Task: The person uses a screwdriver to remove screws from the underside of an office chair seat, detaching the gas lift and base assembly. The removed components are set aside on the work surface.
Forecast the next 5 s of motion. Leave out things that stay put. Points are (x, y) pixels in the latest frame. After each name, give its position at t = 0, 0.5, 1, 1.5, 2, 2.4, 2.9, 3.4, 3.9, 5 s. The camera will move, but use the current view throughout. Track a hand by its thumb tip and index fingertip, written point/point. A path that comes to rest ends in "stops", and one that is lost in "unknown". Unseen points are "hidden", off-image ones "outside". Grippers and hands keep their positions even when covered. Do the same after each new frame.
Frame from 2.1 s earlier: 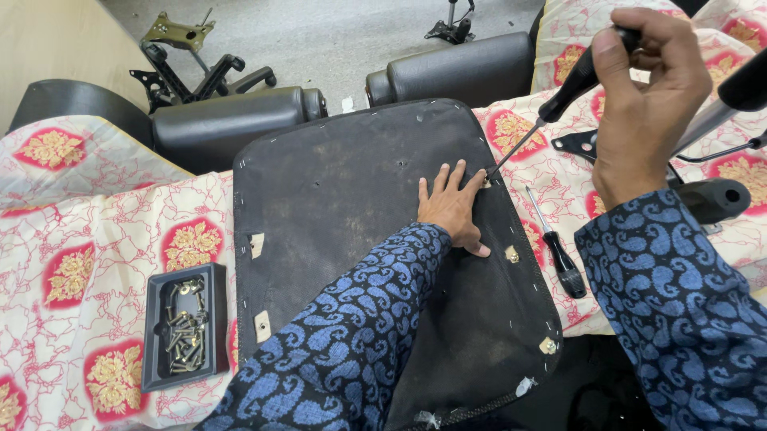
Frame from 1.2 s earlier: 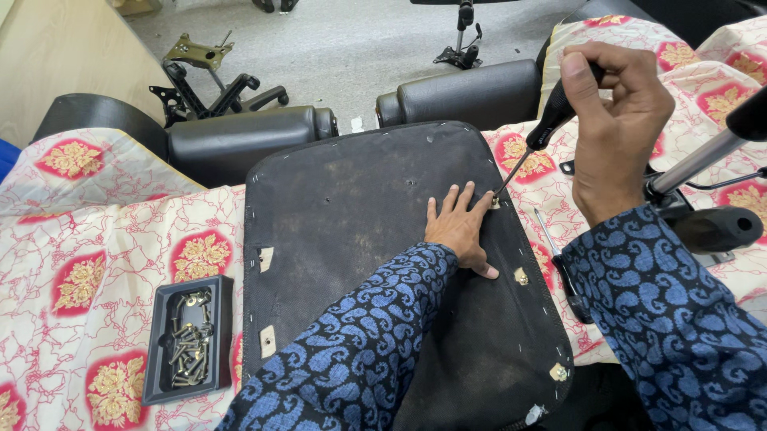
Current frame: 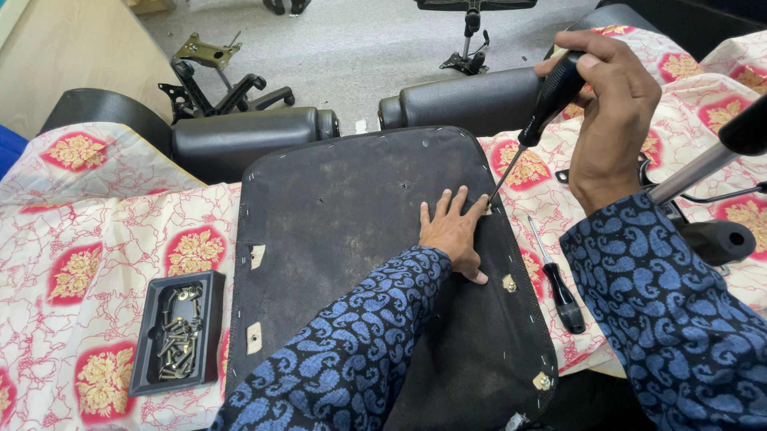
right hand: (583, 67)/(563, 50) (591, 73)/(574, 53) (582, 78)/(568, 53) (579, 57)/(577, 46) (573, 57)/(567, 49) (593, 66)/(580, 57) (592, 66)/(577, 36) (580, 65)/(563, 52) (559, 56)/(569, 34) (580, 45)/(578, 23)

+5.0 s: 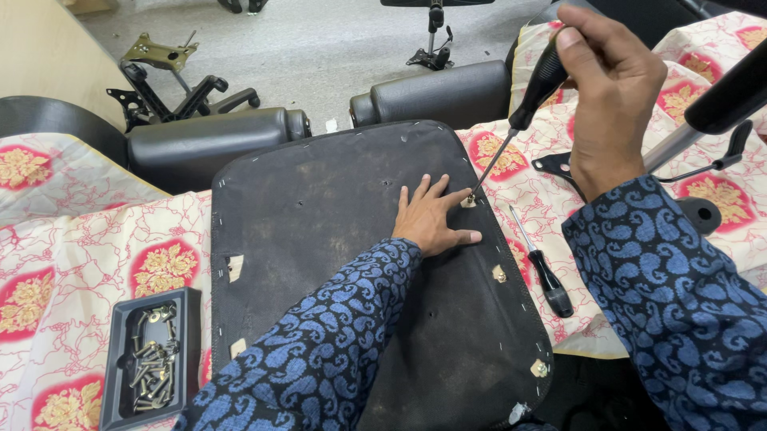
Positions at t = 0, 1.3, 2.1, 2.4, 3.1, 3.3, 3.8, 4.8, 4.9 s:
long black-handled screwdriver: (524, 115) (509, 123) (513, 117) (513, 121) (522, 113) (523, 119) (520, 127) (506, 122) (505, 119)
right hand: (567, 37)/(564, 15) (544, 28)/(529, 25) (540, 38)/(545, 6) (524, 42)/(534, 26) (552, 35)/(553, 17) (563, 44)/(552, 32) (557, 40)/(547, 35) (529, 48)/(535, 33) (529, 54)/(540, 23)

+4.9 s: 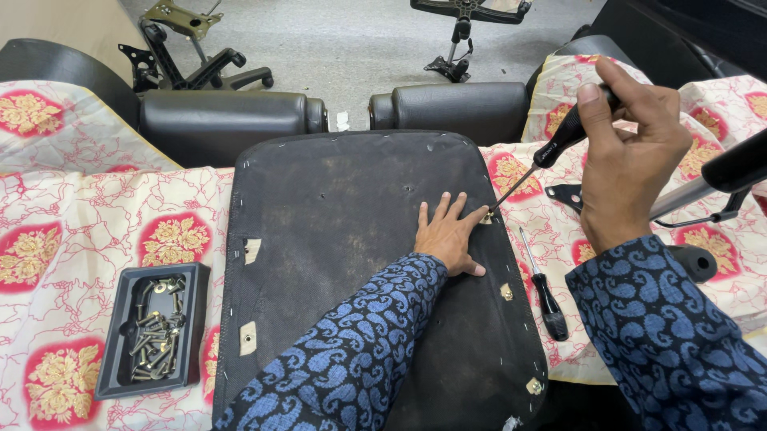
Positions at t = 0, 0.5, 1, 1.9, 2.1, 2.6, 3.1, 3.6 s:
right hand: (587, 96)/(601, 69) (583, 88)/(594, 67) (584, 83)/(596, 51) (595, 85)/(602, 73) (614, 96)/(602, 63) (625, 83)/(613, 60) (617, 83)/(609, 67) (593, 69)/(592, 62)

